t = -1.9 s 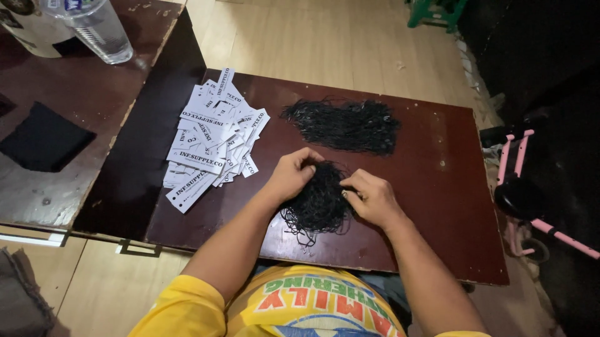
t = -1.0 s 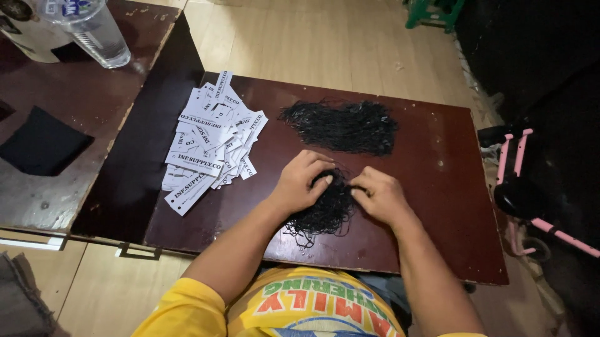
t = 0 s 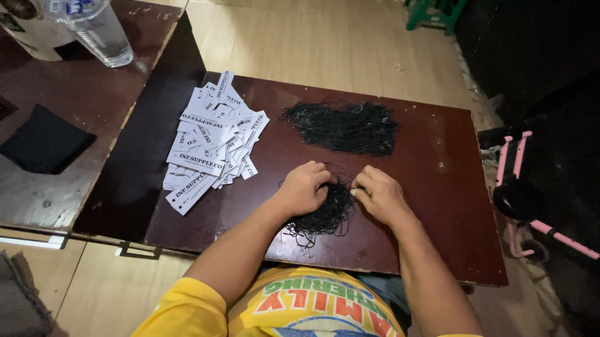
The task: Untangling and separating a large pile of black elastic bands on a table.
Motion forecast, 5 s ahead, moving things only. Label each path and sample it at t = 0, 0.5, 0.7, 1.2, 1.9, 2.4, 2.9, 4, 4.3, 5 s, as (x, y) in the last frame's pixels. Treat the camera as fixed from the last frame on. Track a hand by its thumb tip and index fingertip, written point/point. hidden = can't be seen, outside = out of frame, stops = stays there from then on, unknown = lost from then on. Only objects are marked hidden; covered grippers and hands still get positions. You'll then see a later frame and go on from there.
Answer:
tangled pile of black elastic bands: (322, 211) (321, 210) (321, 210) (321, 210) (320, 211) (321, 213) (321, 215) (321, 224) (323, 225) (318, 214)
black elastic band: hidden (350, 177) (352, 178) (355, 181) (342, 184) (345, 179) (349, 184) (344, 187) (348, 188) (349, 161)
left hand: (326, 191)/(323, 187) (326, 191)/(322, 188) (326, 190)/(322, 187) (325, 191)/(323, 186) (324, 190)/(323, 186) (332, 181)/(327, 175) (348, 191)/(346, 175) (348, 199)/(336, 191) (352, 198)/(348, 192) (321, 157)/(322, 156)
right hand: (354, 191)/(355, 188) (363, 182)/(358, 177) (363, 185)/(361, 179) (369, 176)/(363, 168) (352, 193)/(348, 184) (355, 187)/(352, 181) (354, 184)/(354, 180) (348, 187)/(347, 186) (351, 181)/(353, 184) (382, 167)/(382, 164)

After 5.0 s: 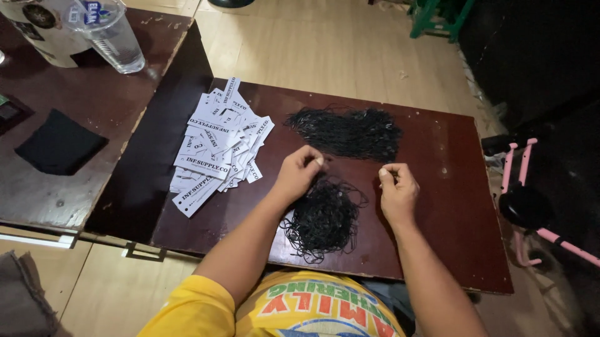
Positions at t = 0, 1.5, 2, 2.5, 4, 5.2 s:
left hand: (324, 162)/(325, 161) (322, 161)/(323, 162) (312, 160)/(316, 153) (317, 170)/(324, 164) (308, 161)/(303, 159) (306, 171)/(304, 165)

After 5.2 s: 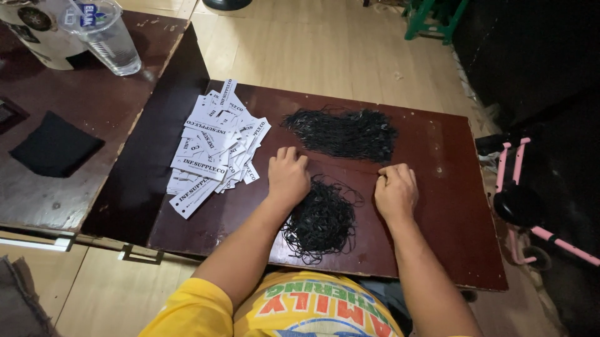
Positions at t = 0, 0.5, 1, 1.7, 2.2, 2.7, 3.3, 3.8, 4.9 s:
black elastic band: hidden hidden hidden hidden (342, 186) (353, 171) (341, 165) (340, 169) (341, 159)
left hand: (304, 172)/(302, 166) (309, 167)/(313, 151) (297, 154)/(304, 145) (321, 172)/(319, 166) (344, 190)/(344, 167) (327, 173)/(329, 174) (303, 162)/(297, 159) (284, 152)/(289, 147) (304, 163)/(303, 149)
right hand: (383, 179)/(381, 174) (380, 177)/(379, 166) (363, 182)/(357, 169) (351, 187)/(347, 177) (344, 190)/(344, 188) (380, 170)/(374, 169) (379, 172)/(379, 169) (390, 173)/(386, 164) (368, 174)/(376, 162)

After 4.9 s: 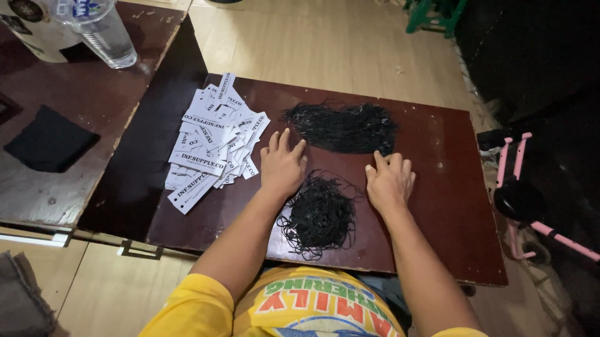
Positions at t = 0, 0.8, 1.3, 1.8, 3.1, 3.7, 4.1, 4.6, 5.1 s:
black elastic band: hidden hidden (340, 182) (339, 185) (342, 184) (344, 181) (347, 160) (343, 159) (339, 160)
left hand: (304, 158)/(303, 143) (322, 185)/(316, 178) (339, 183)/(339, 175) (339, 187)/(343, 176) (339, 181)/(338, 179) (343, 190)/(344, 182) (312, 155)/(313, 155) (305, 156)/(296, 155) (295, 152)/(293, 148)
right hand: (369, 169)/(376, 156) (373, 170)/(378, 158) (339, 185)/(339, 176) (339, 186)/(343, 184) (344, 187)/(348, 188) (349, 180)/(348, 178) (384, 164)/(387, 164) (384, 167)/(385, 165) (379, 167)/(382, 164)

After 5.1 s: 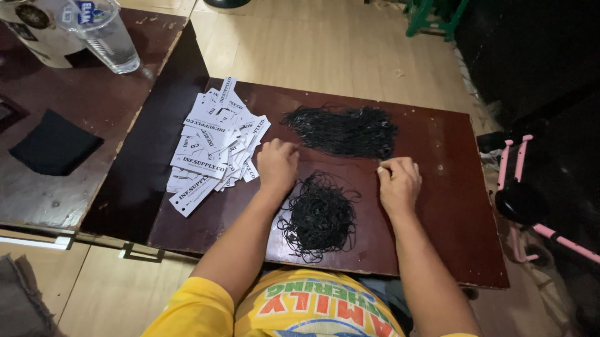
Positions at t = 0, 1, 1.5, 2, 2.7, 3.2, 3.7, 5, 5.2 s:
black elastic band: hidden hidden hidden hidden (338, 182) (341, 181) (342, 179) (355, 169) (362, 172)
left hand: (296, 155)/(294, 151) (296, 168)/(296, 163) (300, 161)/(299, 147) (318, 177)/(310, 174) (338, 186)/(340, 173) (330, 183)/(337, 169) (323, 178)/(332, 172) (320, 168)/(318, 166) (336, 185)/(331, 185)
right hand: (379, 170)/(382, 167) (385, 178)/(379, 174) (373, 172)/(380, 159) (372, 173)/(372, 166) (343, 185)/(339, 179) (355, 181)/(354, 180) (357, 178)/(354, 177) (394, 167)/(395, 164) (395, 167)/(395, 163)

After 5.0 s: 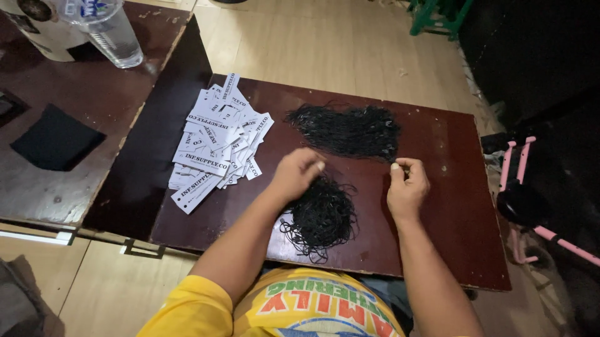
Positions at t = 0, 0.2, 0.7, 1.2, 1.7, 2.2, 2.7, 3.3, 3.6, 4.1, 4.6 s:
black elastic band: (358, 168) (365, 171) (347, 162) (345, 164) (346, 167) (345, 166) (346, 164) (347, 157) hidden hidden hidden
left hand: (323, 166)/(321, 164) (339, 183)/(333, 184) (306, 154)/(303, 154) (307, 161)/(303, 158) (297, 162)/(299, 159) (301, 168)/(300, 164) (304, 169)/(308, 160) (323, 165)/(310, 146) (323, 165)/(310, 144) (319, 163)/(308, 141) (319, 168)/(322, 160)
right hand: (397, 167)/(398, 163) (398, 167)/(398, 162) (390, 168)/(391, 166) (384, 176)/(386, 170) (402, 176)/(397, 168) (392, 179)/(385, 174) (391, 179)/(385, 173) (377, 172)/(384, 164) (376, 172)/(384, 163) (377, 173)/(385, 162) (351, 192)/(345, 187)

